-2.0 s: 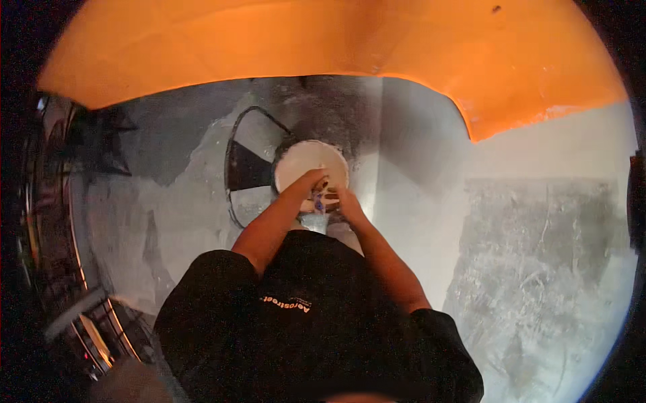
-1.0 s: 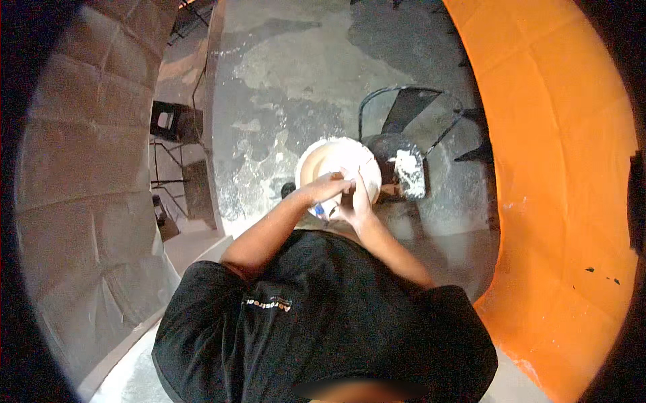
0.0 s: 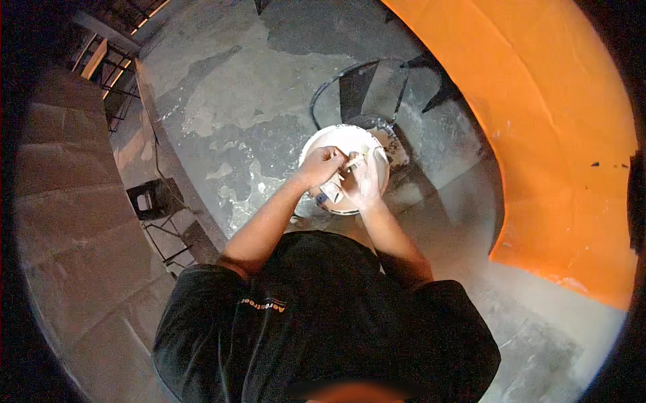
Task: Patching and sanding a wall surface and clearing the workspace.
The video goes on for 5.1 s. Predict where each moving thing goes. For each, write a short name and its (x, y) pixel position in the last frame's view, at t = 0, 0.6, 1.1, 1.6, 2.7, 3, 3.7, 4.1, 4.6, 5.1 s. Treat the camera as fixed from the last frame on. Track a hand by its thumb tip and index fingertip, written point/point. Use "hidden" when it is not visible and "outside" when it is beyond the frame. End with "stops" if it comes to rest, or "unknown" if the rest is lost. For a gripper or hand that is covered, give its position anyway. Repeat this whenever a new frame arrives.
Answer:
white plaster bucket: (344, 166) (378, 134) (380, 128) (382, 133) stops
folded piece of sandpaper: (334, 186) (385, 140) (384, 143) (331, 98) outside outside (218, 112) (256, 242) outside outside
left hand: (339, 162)/(343, 165) (385, 136)/(380, 142) (382, 125)/(378, 131) (342, 82)/(341, 84) outside outside (241, 98)/(245, 104) (285, 241)/(282, 242) (391, 259)/(384, 256) (411, 305)/(405, 300)
right hand: (375, 151)/(352, 153) (398, 121)/(384, 127) (393, 120)/(384, 125) (412, 135)/(424, 134) outside outside (224, 110)/(236, 99) (261, 251)/(279, 241) outside outside

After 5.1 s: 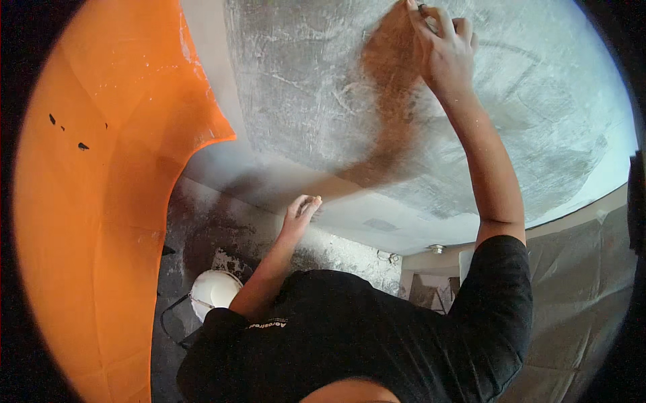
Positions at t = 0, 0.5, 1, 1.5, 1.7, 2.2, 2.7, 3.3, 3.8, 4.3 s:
folded piece of sandpaper: (416, 16) (406, 44) (408, 26) (406, 30) (389, 46) (339, 201) (392, 224) (464, 245) (463, 238) (455, 229)
right hand: (412, 47)/(404, 30) (401, 60)/(387, 42) (409, 45)/(388, 24) (410, 44)/(395, 23) (401, 52)/(388, 33) (348, 199)/(341, 190) (401, 219)/(395, 210) (466, 240)/(462, 237) (468, 230)/(466, 228) (455, 222)/(455, 222)

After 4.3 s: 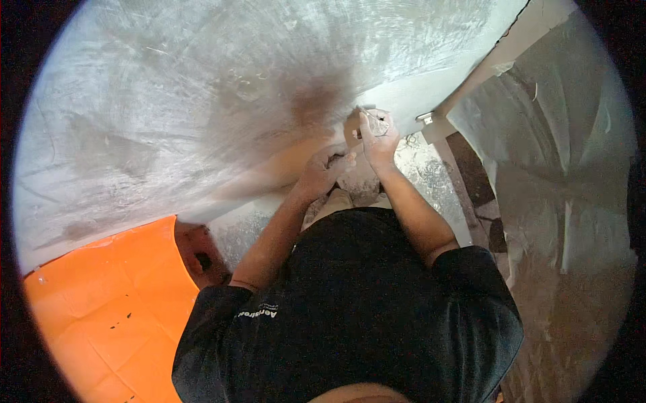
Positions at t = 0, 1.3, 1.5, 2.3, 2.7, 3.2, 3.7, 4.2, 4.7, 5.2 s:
folded piece of sandpaper: (373, 122) (303, 138) (351, 116) (349, 113) (345, 116) (357, 111) (353, 110) (352, 111) (360, 105) (345, 113)
left hand: (350, 159)/(351, 159) (287, 170)/(293, 159) (284, 167)/(288, 152) (303, 152)/(305, 143) (303, 151)/(306, 140) (294, 159)/(292, 154) (288, 154)/(283, 155) (287, 149)/(284, 153) (285, 151)/(283, 155) (287, 157)/(285, 157)
right hand: (362, 116)/(368, 113) (309, 132)/(319, 124) (343, 116)/(352, 109) (339, 115)/(343, 109) (338, 116)/(343, 112) (342, 112)/(345, 109) (333, 115)/(337, 108) (339, 112)/(339, 111) (355, 106)/(357, 103) (347, 110)/(352, 106)

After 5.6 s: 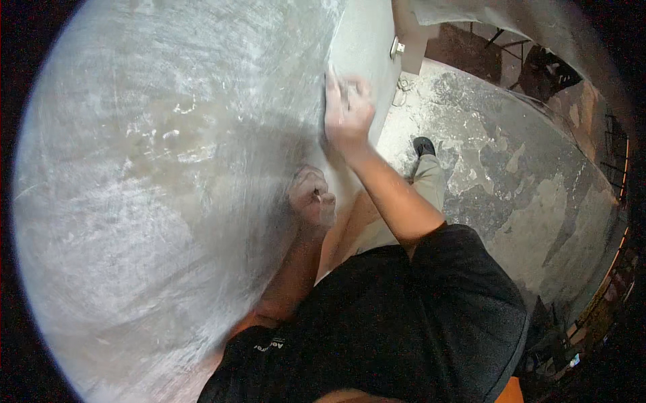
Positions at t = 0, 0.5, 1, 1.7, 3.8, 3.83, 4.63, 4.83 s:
folded piece of sandpaper: (334, 83) (335, 92) (336, 77) (354, 137) (379, 93) (379, 94) (349, 104) (352, 106)
left hand: (334, 189)/(322, 195) (341, 190)/(323, 198) (337, 205)/(320, 205) (347, 179)/(341, 188) (344, 118)/(312, 126) (347, 119)/(317, 128) (348, 120)/(327, 128) (349, 118)/(328, 127)
right hand: (333, 83)/(331, 73) (334, 83)/(332, 79) (334, 83)/(331, 78) (357, 129)/(356, 130) (370, 98)/(366, 86) (371, 98)/(367, 88) (350, 102)/(342, 101) (349, 107)/(343, 101)

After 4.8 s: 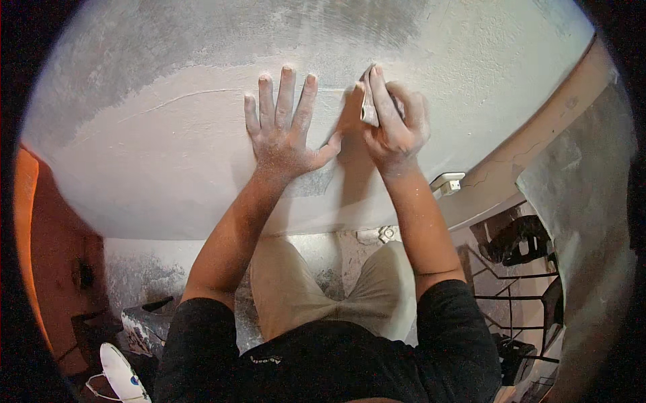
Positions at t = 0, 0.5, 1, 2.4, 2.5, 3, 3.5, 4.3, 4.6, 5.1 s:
folded piece of sandpaper: (368, 99) (371, 96) (380, 92) (487, 247) (513, 236) (629, 225) hidden hidden hidden (191, 360)
left hand: (334, 131)/(313, 77) (333, 139)/(315, 82) (334, 141)/(317, 84) (483, 212)/(479, 220) (494, 180)/(495, 200) unknown
right hand: (363, 98)/(376, 68) (363, 85)/(378, 66) (364, 79)/(383, 59) (501, 209)/(487, 217) (530, 198)/(516, 206) (628, 193)/(611, 195) unknown

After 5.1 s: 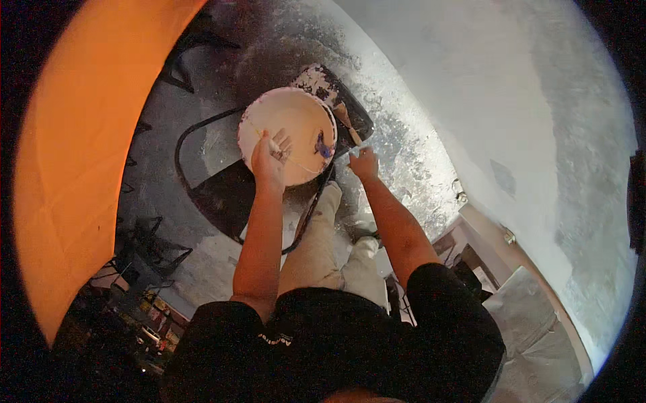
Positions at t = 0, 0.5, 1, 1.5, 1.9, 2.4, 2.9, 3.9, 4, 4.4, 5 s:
white plaster bucket: (288, 136) (305, 126) (390, 182) (439, 232) (431, 234) (422, 227) (411, 214) stops
folded piece of sandpaper: (356, 153) (379, 192) (406, 244) hidden hidden hidden hidden (399, 260) (397, 249) (404, 263) (418, 310)
wooden-handled putty knife: (347, 122) (351, 119) (447, 224) (457, 262) (449, 261) (435, 252) (427, 240) (432, 250) (432, 250) hidden hidden
left hand: (267, 130)/(275, 130) (269, 122)/(278, 133) (413, 197)/(403, 204) (449, 237)/(446, 236) (441, 240)/(438, 241) (430, 235)/(428, 239) (422, 225)/(418, 225) (415, 236)/(415, 229) (408, 243)/(408, 236) (410, 264)/(409, 257) (418, 311)/(415, 303)
right hand: (353, 153)/(362, 152) (355, 135)/(361, 140) (418, 226)/(410, 228) (431, 265)/(429, 260) (431, 257)/(428, 253) (417, 246)/(415, 244) (409, 235)/(407, 232) (392, 247)/(393, 249) (393, 248)/(389, 248) (411, 263)/(408, 259) (432, 306)/(427, 302)

